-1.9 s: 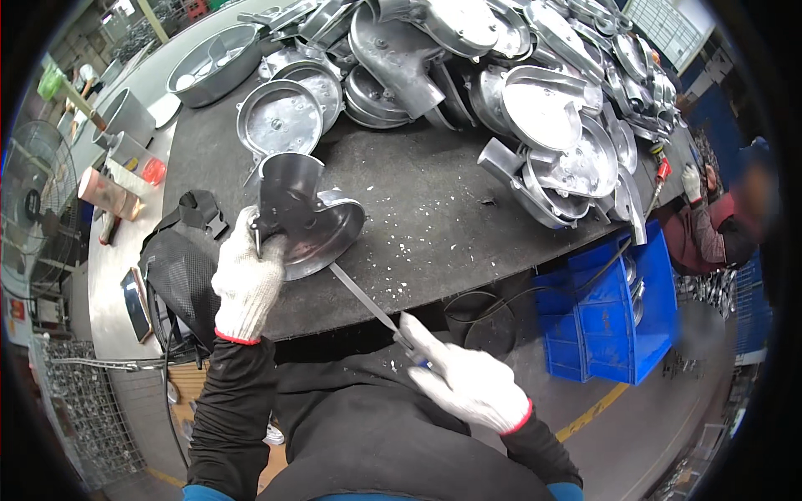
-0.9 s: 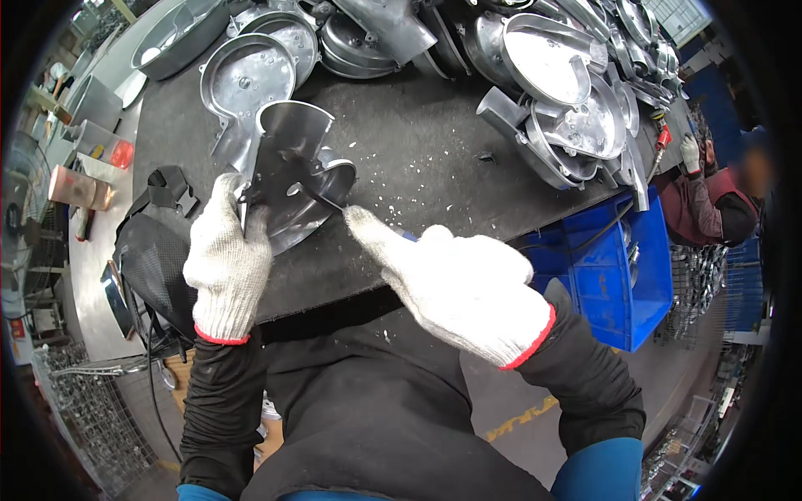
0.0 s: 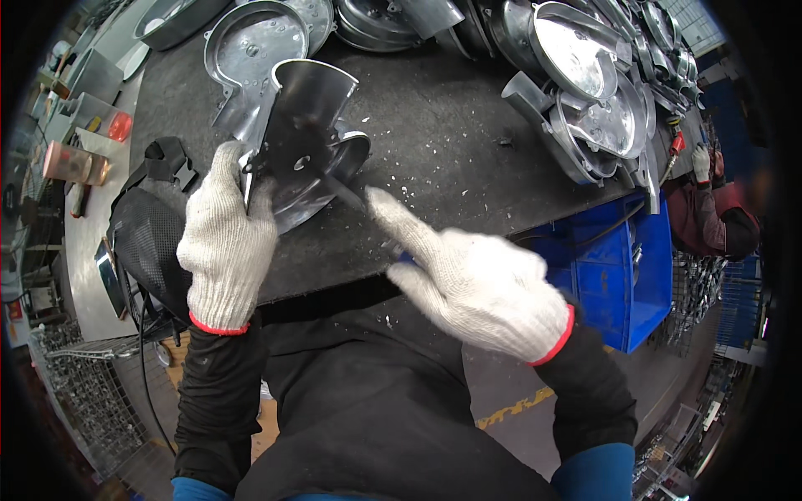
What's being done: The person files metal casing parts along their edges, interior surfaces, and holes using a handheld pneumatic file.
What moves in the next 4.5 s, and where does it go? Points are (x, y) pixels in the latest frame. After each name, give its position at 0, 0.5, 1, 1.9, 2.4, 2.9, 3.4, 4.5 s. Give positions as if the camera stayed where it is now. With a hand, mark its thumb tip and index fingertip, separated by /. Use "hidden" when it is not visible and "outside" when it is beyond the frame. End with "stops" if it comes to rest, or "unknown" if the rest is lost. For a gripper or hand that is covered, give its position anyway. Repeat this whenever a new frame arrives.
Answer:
cast metal casing part: (303, 150) (310, 153) (305, 150) (241, 205) (237, 181) (248, 170) (269, 142) (252, 177)
blue-handled pneumatic file: (356, 204) (375, 248) (390, 253) (440, 297) (372, 287) (333, 234) (321, 161) (351, 243)
left hand: (256, 182)/(239, 147) (257, 189)/(249, 146) (253, 188)/(241, 142) (199, 225)/(180, 150) (183, 174)/(186, 120) (180, 166)/(209, 105) (217, 97)/(238, 59) (187, 148)/(203, 95)
right hand: (410, 275)/(387, 203) (393, 292)/(391, 209) (403, 279)/(390, 214) (426, 336)/(452, 266) (385, 325)/(374, 242) (353, 270)/(340, 201) (410, 222)/(354, 159) (366, 274)/(359, 195)

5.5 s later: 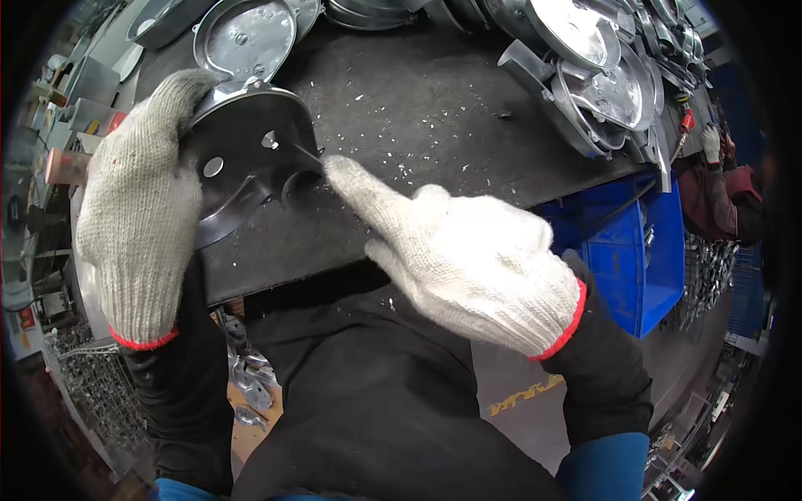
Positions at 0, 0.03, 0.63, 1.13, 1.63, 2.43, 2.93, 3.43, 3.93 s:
cast metal casing part: (246, 155) (247, 157) (248, 164) (201, 222) (184, 232) (249, 218) (254, 217) (231, 243) (238, 257)
blue-handled pneumatic file: (313, 160) (315, 159) (379, 197) (456, 304) (430, 293) (366, 292) (339, 278) (428, 274) (393, 262)
left hand: (181, 144)/(197, 87) (179, 144)/(196, 88) (184, 157)/(186, 111) (143, 255)/(125, 241) (119, 269)/(125, 241) (226, 258)/(200, 243) (221, 255)/(199, 243) (207, 283)/(182, 270) (206, 300)/(183, 289)
right hand: (394, 255)/(356, 165) (389, 257)/(357, 166) (397, 252)/(348, 181) (449, 381)/(458, 267) (429, 356)/(440, 259) (368, 345)/(362, 251) (355, 324)/(341, 239) (442, 307)/(431, 245) (401, 270)/(384, 235)

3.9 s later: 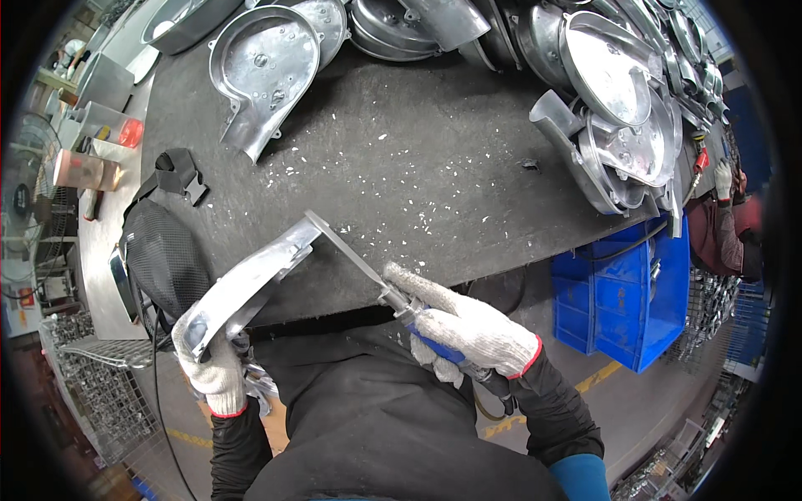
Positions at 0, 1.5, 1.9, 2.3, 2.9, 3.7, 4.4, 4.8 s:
cast metal casing part: (248, 283) (249, 285) (245, 285) (245, 282) (257, 277) stops
blue-handled pneumatic file: (403, 307) (376, 344) (379, 349) (380, 335) (392, 333) (437, 306) (401, 351) (390, 387)
left hand: (214, 323)/(192, 311) (214, 319)/(192, 310) (206, 322)/(186, 311) (214, 321)/(186, 308) (210, 320)/(200, 303) (213, 309)/(197, 278) (212, 325)/(197, 287) (217, 323)/(204, 283)
right hand: (412, 318)/(396, 277) (409, 323)/(356, 309) (411, 340)/(363, 308) (390, 362)/(379, 299) (406, 347)/(381, 296) (438, 338)/(433, 256) (419, 398)/(397, 301) (409, 415)/(366, 336)

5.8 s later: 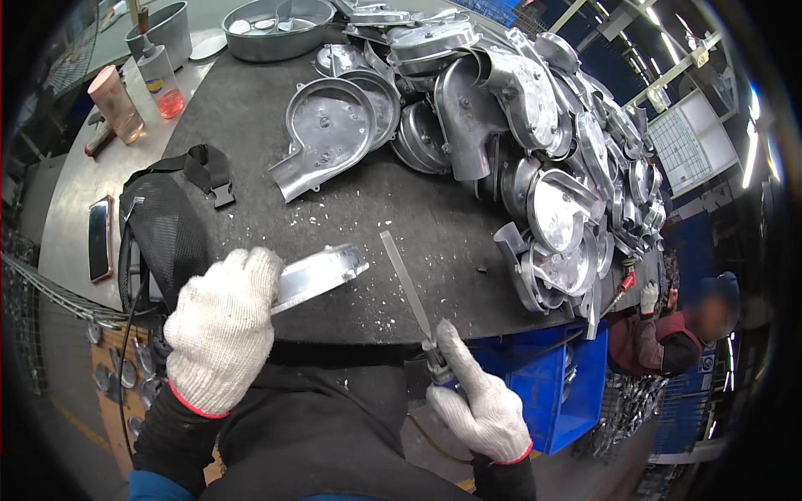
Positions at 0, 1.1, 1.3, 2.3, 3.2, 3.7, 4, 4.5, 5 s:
cast metal casing part: (311, 277) (296, 283) (267, 284) (270, 286) (294, 281) (322, 279) (326, 278) (315, 279) (318, 280)
blue-handled pneumatic file: (436, 363) (416, 353) (389, 362) (391, 374) (410, 362) (358, 364) (375, 355) (368, 398) (360, 363)
left hand: (245, 293)/(265, 266) (212, 298)/(230, 273) (206, 309)/(217, 287) (203, 303)/(211, 280) (213, 311)/(235, 282) (242, 316)/(254, 292) (242, 317)/(261, 289) (225, 326)/(251, 289) (242, 313)/(258, 290)
right hand: (429, 399)/(444, 322) (416, 383)/(432, 325) (398, 393)/(393, 338) (414, 384)/(365, 343) (416, 388)/(415, 321) (379, 420)/(372, 363) (393, 404)/(385, 349) (378, 431)/(361, 360) (378, 419)/(365, 368)

